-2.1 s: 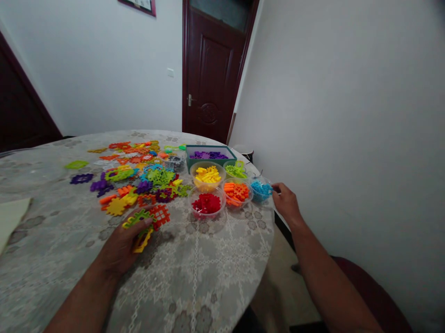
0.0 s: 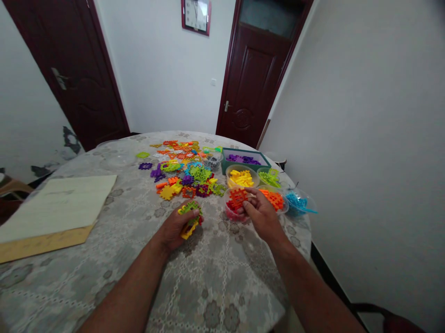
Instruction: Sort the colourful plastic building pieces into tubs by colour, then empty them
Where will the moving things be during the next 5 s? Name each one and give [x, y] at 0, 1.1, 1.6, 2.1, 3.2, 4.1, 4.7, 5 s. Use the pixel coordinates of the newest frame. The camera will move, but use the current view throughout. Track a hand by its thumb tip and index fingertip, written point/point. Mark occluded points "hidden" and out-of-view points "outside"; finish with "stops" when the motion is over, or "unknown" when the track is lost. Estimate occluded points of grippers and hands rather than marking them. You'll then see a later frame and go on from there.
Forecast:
lime green lattice piece: [190, 209] [193, 209] [200, 208] [204, 203] [273, 175] hidden hidden hidden
lime green square piece: hidden hidden hidden [189, 215] [193, 214] [201, 208] [270, 173] [272, 174]
left hand: [200, 212]/[197, 209] [200, 210]/[197, 212] [196, 204]/[202, 208] [191, 200]/[194, 202] [195, 206]/[198, 202] [199, 211]/[201, 207] [200, 212]/[199, 208] [196, 210]/[195, 205]
right hand: [243, 202]/[244, 191] [240, 198]/[234, 194] [206, 208]/[202, 201] [210, 202]/[208, 196] [284, 178]/[278, 173] [208, 206]/[204, 204] [277, 173]/[271, 170] [287, 177]/[279, 172]

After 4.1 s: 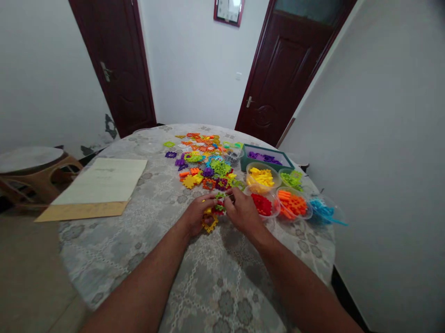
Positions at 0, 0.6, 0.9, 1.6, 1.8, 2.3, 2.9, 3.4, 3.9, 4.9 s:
lime green square piece: [220, 200] [294, 174] [296, 175] hidden hidden hidden hidden hidden hidden hidden
red ring piece: [217, 211] [217, 210] [214, 209] [215, 208] [215, 209] [276, 197] hidden hidden hidden hidden
flat yellow frame piece: [210, 223] [210, 223] [210, 222] [211, 223] [211, 222] [211, 219] [210, 217] [216, 213] [268, 173] hidden
small yellow block: hidden [206, 207] [203, 208] [204, 210] [204, 208] [206, 203] [201, 201] [207, 205] [205, 206] [219, 207]
left hand: [219, 202]/[221, 198] [220, 203]/[218, 199] [216, 201]/[215, 196] [216, 202]/[215, 197] [216, 200]/[215, 196] [213, 192]/[210, 198] [205, 185]/[206, 195] [212, 191]/[212, 200] [211, 192]/[213, 196] [224, 209]/[227, 195]
right hand: [227, 199]/[224, 196] [302, 175]/[295, 171] [312, 181]/[304, 174] [223, 211]/[220, 205] [224, 209]/[219, 206] [282, 195]/[275, 192] [225, 225]/[217, 216] [223, 218]/[217, 213] [276, 174]/[274, 172] [220, 215]/[212, 202]

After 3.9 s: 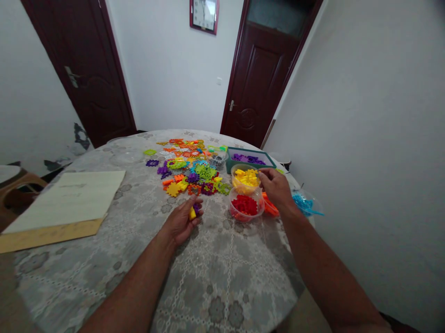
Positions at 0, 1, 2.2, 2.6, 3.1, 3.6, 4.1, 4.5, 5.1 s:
small yellow block: [192, 213] [206, 212] [248, 181] hidden hidden hidden hidden hidden hidden
small purple block: [197, 209] hidden [212, 209] [214, 210] [256, 160] hidden hidden hidden hidden
left hand: [197, 198]/[200, 202] [210, 214]/[214, 199] [212, 211]/[208, 207] [212, 211]/[208, 211] [187, 197]/[178, 189] [193, 206]/[183, 189] [197, 210]/[186, 191] [194, 213]/[190, 193] [194, 211]/[189, 188]
right hand: [259, 174]/[257, 173] [207, 221]/[198, 209] [252, 182]/[245, 178] [219, 208]/[213, 208] [257, 156]/[255, 150] [200, 174]/[205, 168] [205, 179]/[213, 177] [194, 195]/[196, 189] [197, 199]/[194, 192]

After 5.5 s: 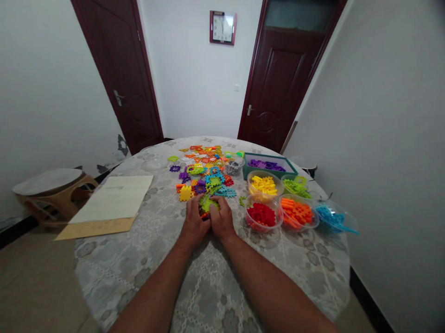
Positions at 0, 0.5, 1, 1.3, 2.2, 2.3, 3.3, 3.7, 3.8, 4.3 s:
left hand: [211, 217]/[204, 196] [211, 219]/[207, 199] [215, 222]/[212, 201] [212, 222]/[212, 202] [212, 218]/[213, 205] [212, 218]/[213, 206] [200, 203]/[196, 195] [201, 203]/[201, 199] [201, 203]/[201, 199] [196, 199]/[198, 193]

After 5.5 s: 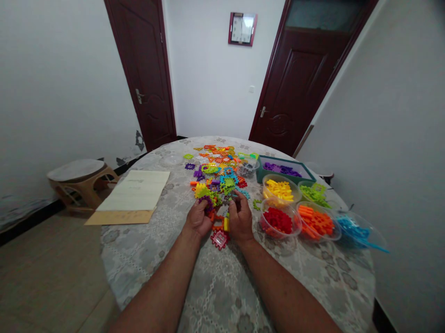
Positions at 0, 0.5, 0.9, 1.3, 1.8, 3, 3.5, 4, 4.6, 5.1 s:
grey lattice piece: [230, 195] [229, 197] [248, 161] hidden hidden hidden hidden hidden hidden hidden
solid lime green square piece: [203, 192] [199, 191] [205, 195] [208, 195] [214, 197] [232, 204] [239, 209] [321, 183] [315, 189] hidden
orange frame piece: [212, 216] [212, 216] [214, 219] [216, 219] [218, 223] [224, 224] [223, 231] [218, 220] [218, 222] [225, 225]
purple square frame piece: [206, 203] [205, 204] [208, 206] [211, 206] [215, 208] [220, 215] [222, 219] [214, 212] [215, 212] [223, 208]
lime green frame piece: hidden hidden hidden hidden hidden hidden [227, 216] [217, 208] [217, 209] [220, 212]
left hand: [211, 199]/[208, 189] [210, 200]/[207, 194] [213, 202]/[209, 196] [217, 203]/[213, 196] [222, 206]/[221, 197] [233, 210]/[230, 207] [237, 216]/[236, 211] [225, 206]/[225, 201] [225, 207]/[225, 203] [227, 213]/[230, 204]
right hand: [232, 202]/[233, 192] [234, 198]/[230, 191] [254, 165]/[250, 160] [246, 181]/[240, 179] [235, 203]/[232, 196] [297, 197]/[290, 190] [247, 209]/[241, 202] [330, 184]/[325, 181] [267, 213]/[263, 208] [230, 219]/[227, 214]

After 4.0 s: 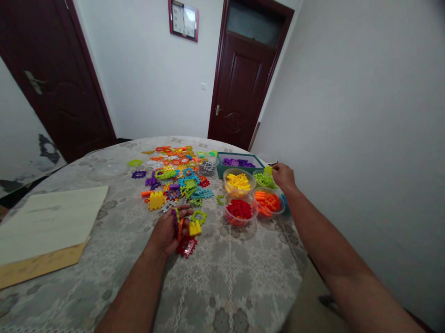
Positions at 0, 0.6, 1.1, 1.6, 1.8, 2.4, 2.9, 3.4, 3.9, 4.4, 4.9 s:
orange frame piece: [181, 229] [181, 231] [189, 232] [194, 224] [193, 222] [214, 203] [277, 196] hidden hidden hidden hidden
purple square frame piece: [175, 222] [176, 222] [185, 215] [180, 218] [178, 216] [185, 209] [187, 203] [191, 207] [204, 215] [235, 172] hidden
lime green frame piece: [178, 216] [179, 217] [182, 220] [186, 222] [184, 219] [190, 216] [192, 218] [192, 223] [196, 236] [189, 220] [189, 215]
left hand: [187, 213]/[187, 207] [187, 213]/[187, 208] [190, 219]/[192, 208] [186, 215]/[185, 207] [181, 212]/[181, 204] [184, 219]/[183, 199] [190, 212]/[187, 200] [195, 213]/[194, 207] [205, 225]/[206, 219] [193, 220]/[193, 203] [188, 210]/[190, 202]
right hand: [274, 171]/[271, 169] [228, 208]/[224, 205] [194, 224]/[191, 220] [202, 221]/[198, 217] [203, 221]/[197, 215] [217, 205]/[216, 197] [282, 196]/[276, 190] [262, 201]/[253, 196] [212, 210]/[206, 207] [240, 173]/[238, 171] [221, 200]/[215, 196]

